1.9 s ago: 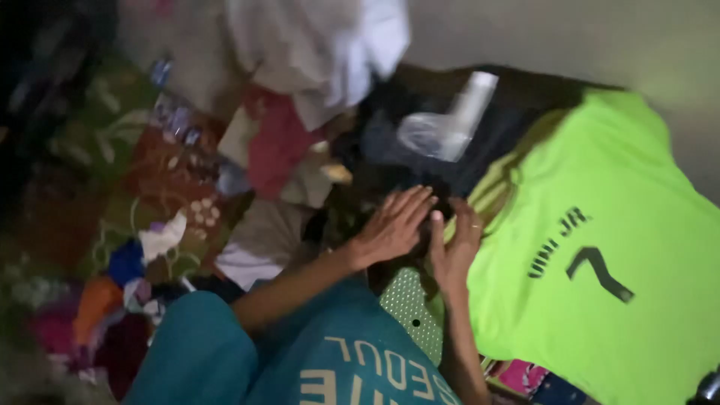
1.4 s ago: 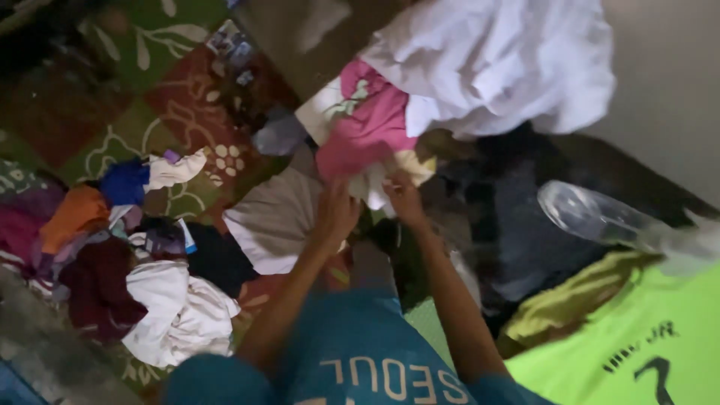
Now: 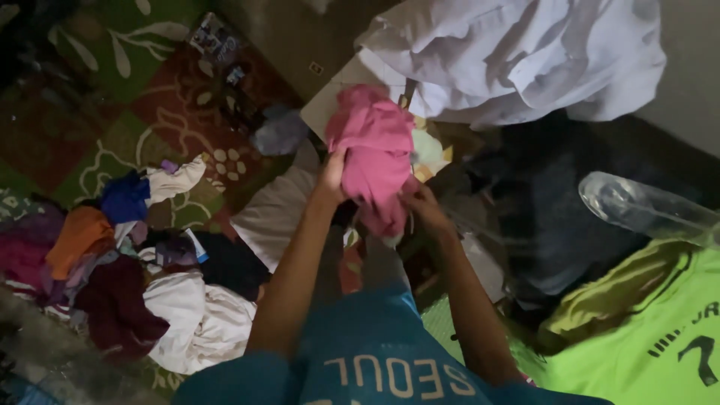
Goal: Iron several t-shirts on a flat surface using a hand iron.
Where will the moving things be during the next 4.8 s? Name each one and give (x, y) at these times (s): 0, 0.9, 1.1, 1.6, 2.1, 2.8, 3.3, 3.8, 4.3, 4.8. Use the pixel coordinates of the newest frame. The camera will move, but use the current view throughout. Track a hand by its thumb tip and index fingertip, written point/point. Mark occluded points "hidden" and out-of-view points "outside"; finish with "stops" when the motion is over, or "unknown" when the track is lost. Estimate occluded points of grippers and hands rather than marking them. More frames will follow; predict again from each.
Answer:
pale green t-shirt: (423, 152) (505, 206) (533, 222) (586, 263) (691, 343) outside outside outside outside outside
pink garment: (371, 152) (408, 134) (386, 105) (396, 104) stops
left hand: (345, 142)/(363, 135) (361, 59)/(362, 66) (358, 52)/(359, 58) (523, 286)/(550, 237) (702, 303)/outside outside outside unknown
right hand: (402, 192)/(400, 176) (545, 218)/(578, 174) (620, 260)/(674, 214) outside outside outside outside outside (606, 386)/(632, 391) outside

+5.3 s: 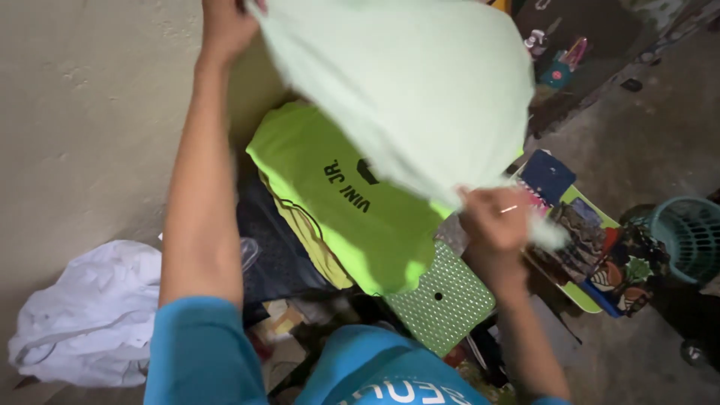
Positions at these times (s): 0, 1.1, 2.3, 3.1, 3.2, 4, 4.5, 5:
pale green t-shirt: (405, 90) (356, 143) (365, 161) (359, 160) (358, 159) (349, 166) (342, 158) (350, 150)
left hand: (254, 27)/(260, 23) (389, 248)/(390, 242) (376, 263)/(368, 253) (369, 271)/(343, 214) (368, 274)/(342, 217) (262, 177)/(240, 183) (236, 173)/(230, 181) (241, 173)/(236, 183)
right hand: (465, 201)/(461, 191) (464, 104)/(479, 100) (487, 132)/(494, 124) (406, 181)/(423, 151) (406, 185)/(423, 154) (397, 58)/(400, 56) (364, 41)/(371, 41) (376, 5)/(376, 4)

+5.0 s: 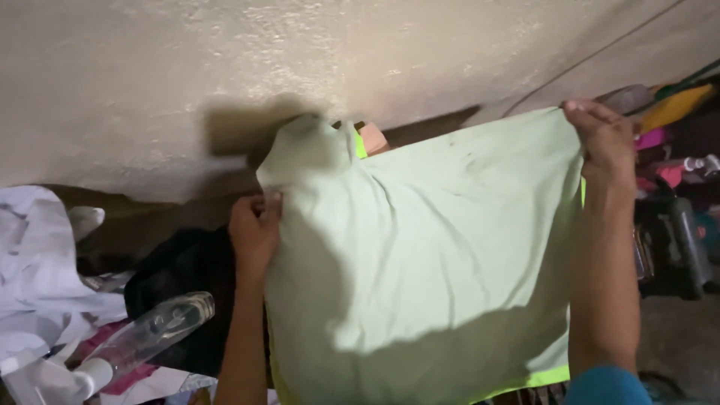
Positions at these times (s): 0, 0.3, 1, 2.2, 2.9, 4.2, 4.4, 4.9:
pale green t-shirt: (416, 259) (419, 267) (408, 294) (426, 301) (431, 277) (419, 296) (414, 294) (397, 293)
left hand: (277, 198)/(265, 201) (272, 200)/(265, 199) (227, 183)/(220, 178) (297, 206)/(261, 200) (197, 182)/(190, 177) (272, 349)/(244, 352) (269, 349)/(237, 352) (192, 315)/(196, 307)
right hand: (564, 108)/(565, 104) (593, 104)/(589, 97) (615, 147)/(636, 112) (655, 113)/(658, 95) (712, 88)/(715, 73) (575, 300)/(605, 297) (582, 303)/(611, 309) (660, 239)/(650, 242)

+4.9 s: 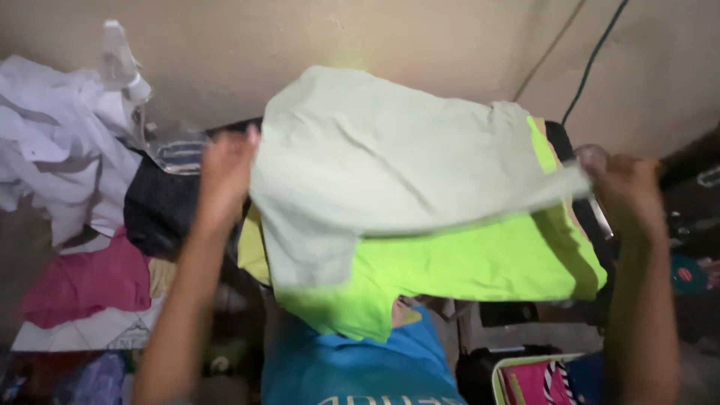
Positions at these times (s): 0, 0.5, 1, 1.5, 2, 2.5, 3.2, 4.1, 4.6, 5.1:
pale green t-shirt: (394, 163) (436, 96) (423, 200) (410, 212) (401, 210) stops
clear spray bottle: (158, 121) (158, 121) (158, 121) (158, 121) (158, 121) (158, 121) (158, 121) (289, 117) (540, 302) (613, 334)
left hand: (254, 131)/(252, 144) (242, 79)/(235, 54) (289, 201)/(274, 188) (295, 131)/(277, 137) (360, 145)/(355, 119) (363, 196)/(353, 163) (270, 231)/(230, 202) (335, 187)/(245, 137) (149, 152)/(130, 137) (178, 157)/(160, 143)

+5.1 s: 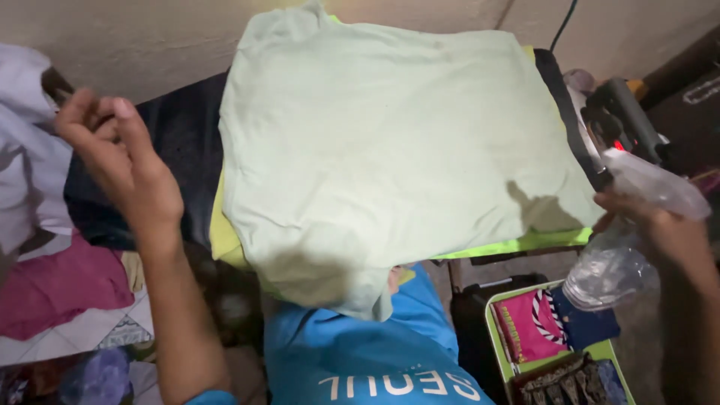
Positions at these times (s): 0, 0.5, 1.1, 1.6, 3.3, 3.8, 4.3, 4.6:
clear spray bottle: (619, 253) (555, 291) (439, 138) (127, 112) (136, 119) stops
electric hand iron: (616, 129) (616, 129) hidden hidden (494, 114) (290, 152) (267, 93) (288, 139)
left hand: (121, 114)/(93, 98) (97, 128)/(65, 113) outside (88, 182)/(63, 177) (241, 209)/(212, 210) (249, 218)/(224, 214) (252, 220)/(226, 213) (242, 216)/(222, 211)
right hand: (600, 203)/(601, 200) (528, 272)/(524, 257) (388, 72)/(390, 59) outside/(27, 49) (473, 102)/(495, 80) (280, 145)/(307, 114) (242, 64)/(270, 41) (265, 129)/(296, 107)

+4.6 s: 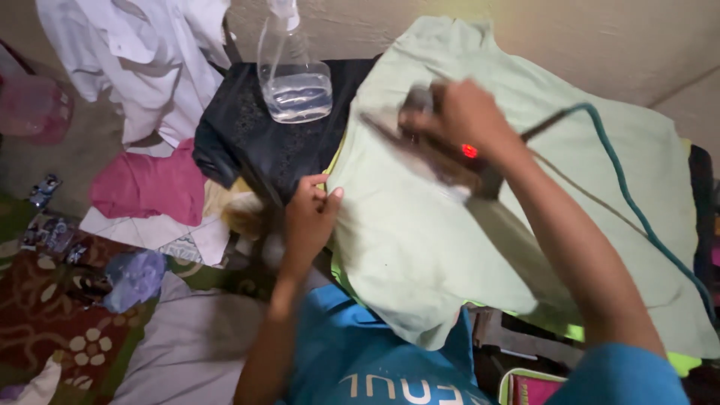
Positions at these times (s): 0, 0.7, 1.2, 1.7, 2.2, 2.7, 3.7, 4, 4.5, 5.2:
electric hand iron: (439, 144) (529, 140) (539, 107) (583, 214) (613, 132) (640, 251) (556, 260) (474, 226) (450, 235) (667, 287)
left hand: (342, 192)/(326, 179) (440, 201)/(413, 147) (443, 203)/(419, 149) (463, 157)/(454, 103) (460, 154)/(452, 102) (458, 160)/(449, 105) (424, 136)/(413, 94) (354, 210)/(334, 217) (353, 245)/(342, 246) (455, 214)/(446, 166)
right hand: (404, 123)/(437, 113) (504, 115)/(546, 110) (528, 68)/(557, 70) (564, 188)/(607, 188) (610, 90)/(644, 96) (632, 220)/(679, 232) (545, 261)/(575, 252) (450, 227)/(486, 214) (428, 236)/(459, 219) (660, 257)/(709, 276)

